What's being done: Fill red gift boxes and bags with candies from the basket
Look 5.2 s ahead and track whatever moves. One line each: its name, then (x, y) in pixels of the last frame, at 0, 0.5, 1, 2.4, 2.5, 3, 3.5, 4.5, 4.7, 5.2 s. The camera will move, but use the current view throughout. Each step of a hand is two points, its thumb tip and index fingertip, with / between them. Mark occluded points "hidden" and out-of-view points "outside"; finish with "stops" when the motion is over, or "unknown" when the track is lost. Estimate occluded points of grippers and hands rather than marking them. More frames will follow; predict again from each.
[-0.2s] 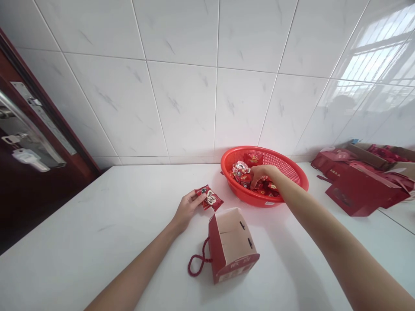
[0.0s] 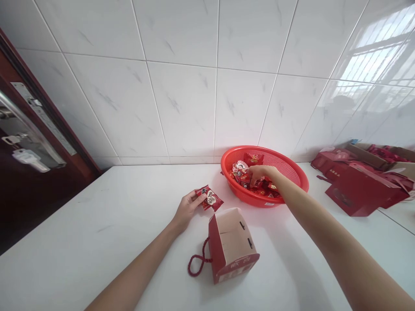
red candy packet with white label: (212, 199) (211, 198) (212, 199) (210, 198) (207, 196) (198, 191) (231, 236) (226, 259) (226, 267) (227, 263)
red jujube packet with black character: (203, 192) (202, 192) (203, 193) (200, 193) (198, 191) hidden hidden (210, 238) (209, 274) (210, 262)
red and black candy packet: hidden hidden (237, 164) (252, 209) (253, 210) (256, 210) (250, 218) (243, 230) (245, 236) (246, 235)
small orange-red candy packet: hidden hidden hidden (270, 215) (271, 215) (281, 225) (277, 240) (275, 251) stops
left hand: (207, 193)/(209, 191) (207, 193)/(208, 192) (207, 193)/(208, 192) (206, 192)/(205, 191) (202, 188)/(201, 188) (204, 176)/(202, 168) (238, 212)/(241, 207) (237, 227)/(244, 233) (237, 231)/(241, 241) (243, 230)/(245, 236)
right hand: (251, 188)/(250, 180) (240, 167)/(242, 166) (239, 169)/(236, 160) (251, 219)/(251, 202) (251, 219)/(252, 202) (255, 216)/(261, 204) (251, 231)/(260, 216) (247, 249)/(244, 252) (250, 258)/(250, 267) (253, 241)/(251, 250)

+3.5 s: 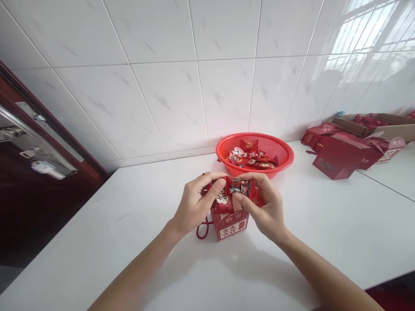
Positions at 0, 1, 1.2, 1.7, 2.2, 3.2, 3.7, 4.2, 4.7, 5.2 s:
red candy packet with white label: (222, 199) (218, 214) (219, 218) (219, 215) (221, 217) (219, 211) (220, 212) (217, 212) (201, 193) (224, 204)
red jujube packet with black character: hidden (205, 202) (207, 224) (207, 216) (207, 202) (206, 195) (207, 197) (204, 196) (189, 187) (205, 196)
red and black candy packet: (237, 187) (233, 196) (235, 200) (235, 199) (235, 197) (232, 191) (232, 191) (232, 191) (225, 211) hidden
small orange-red candy packet: (255, 195) (255, 203) (255, 204) (256, 202) (256, 200) (256, 197) (251, 196) (253, 197) (254, 198) (254, 206)
left hand: (225, 180)/(229, 178) (225, 191)/(232, 196) (225, 193)/(229, 201) (229, 191)/(232, 197) (233, 195)/(238, 190) (228, 190)/(230, 186) (230, 190)/(234, 190) (225, 186)/(228, 195) (210, 174)/(209, 180) (225, 187)/(230, 186)
right hand: (236, 193)/(242, 181) (233, 204)/(233, 209) (235, 209)/(238, 218) (237, 198)/(238, 206) (237, 195)/(235, 200) (254, 197)/(253, 192) (237, 194)/(236, 191) (237, 195)/(237, 194) (234, 196)/(234, 196) (231, 213)/(234, 202)

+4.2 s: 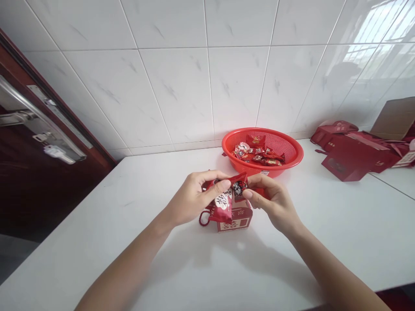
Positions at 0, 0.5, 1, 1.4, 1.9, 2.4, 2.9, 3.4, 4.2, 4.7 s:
red candy packet with white label: (222, 205) (207, 185) (230, 197) (245, 182) (233, 188) (228, 204) hidden hidden hidden hidden
red jujube packet with black character: (209, 188) (195, 179) (212, 188) (209, 177) (213, 183) (211, 179) (221, 187) (224, 183) (209, 179) (234, 185)
red and black candy packet: (238, 186) (230, 205) hidden hidden hidden hidden hidden hidden hidden hidden
small orange-red candy packet: (260, 193) (260, 194) (261, 202) (268, 198) (258, 200) (261, 196) (265, 191) (254, 200) (236, 202) hidden
left hand: (232, 179)/(234, 189) (217, 166)/(215, 172) (232, 181)/(237, 180) (223, 168)/(224, 166) (221, 189)/(225, 184) (223, 179)/(226, 176) (224, 181)/(238, 175) (240, 196)/(248, 200) (224, 177)/(228, 174) (237, 185)/(241, 163)
right hand: (244, 189)/(244, 189) (240, 190)/(240, 191) (237, 207)/(241, 196) (246, 189)/(252, 189) (240, 192)/(242, 195) (252, 191)/(245, 189) (265, 187)/(251, 184) (249, 203)/(242, 173) (244, 188)/(239, 185) (238, 195)/(242, 183)

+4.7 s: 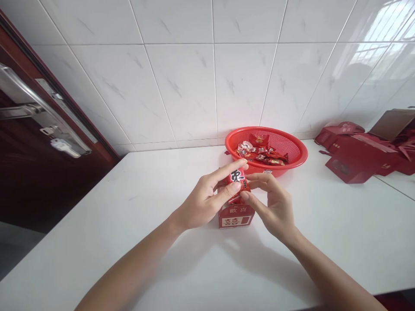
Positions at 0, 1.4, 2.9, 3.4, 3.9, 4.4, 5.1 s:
red jujube packet with black character: (237, 182) (237, 185) (236, 185) (235, 185) (237, 191) (235, 198) hidden
left hand: (241, 182)/(246, 161) (235, 180)/(232, 187) (231, 179)/(239, 167) (228, 177)/(237, 168) (226, 180)/(233, 177) (228, 182)/(234, 179) (237, 186)/(239, 173)
right hand: (242, 193)/(246, 181) (245, 191)/(249, 180) (244, 192)/(245, 181) (247, 191)/(242, 184) (240, 193)/(235, 195) (245, 188)/(242, 189) (239, 190)/(238, 196)

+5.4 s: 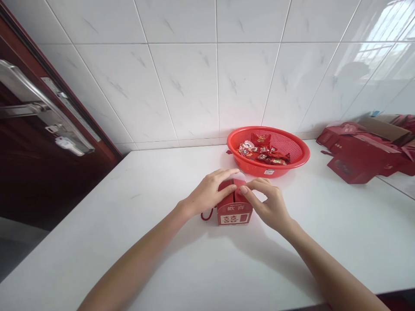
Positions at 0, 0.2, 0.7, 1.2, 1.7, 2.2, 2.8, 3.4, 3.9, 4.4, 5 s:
left hand: (239, 185)/(242, 172) (239, 185)/(242, 172) (238, 186)/(244, 173) (238, 187)/(242, 173) (236, 186)/(241, 171) (237, 187)/(240, 171) (238, 190)/(239, 171) (233, 183)/(232, 179) (233, 184)/(233, 183) (233, 185)/(234, 180) (221, 172)/(218, 180)
right hand: (242, 187)/(239, 194) (242, 187)/(239, 195) (241, 187)/(239, 196) (240, 187)/(239, 196) (240, 188)/(238, 196) (238, 189)/(236, 196) (240, 190)/(239, 198) (240, 189)/(240, 187) (239, 190)/(238, 185) (242, 180)/(243, 182) (240, 193)/(237, 188)

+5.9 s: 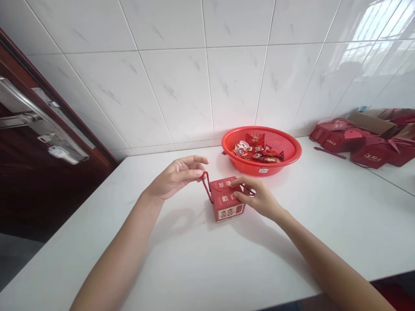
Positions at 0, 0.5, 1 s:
left hand: (205, 174)/(208, 165) (226, 193)/(235, 183) (228, 196)/(237, 182)

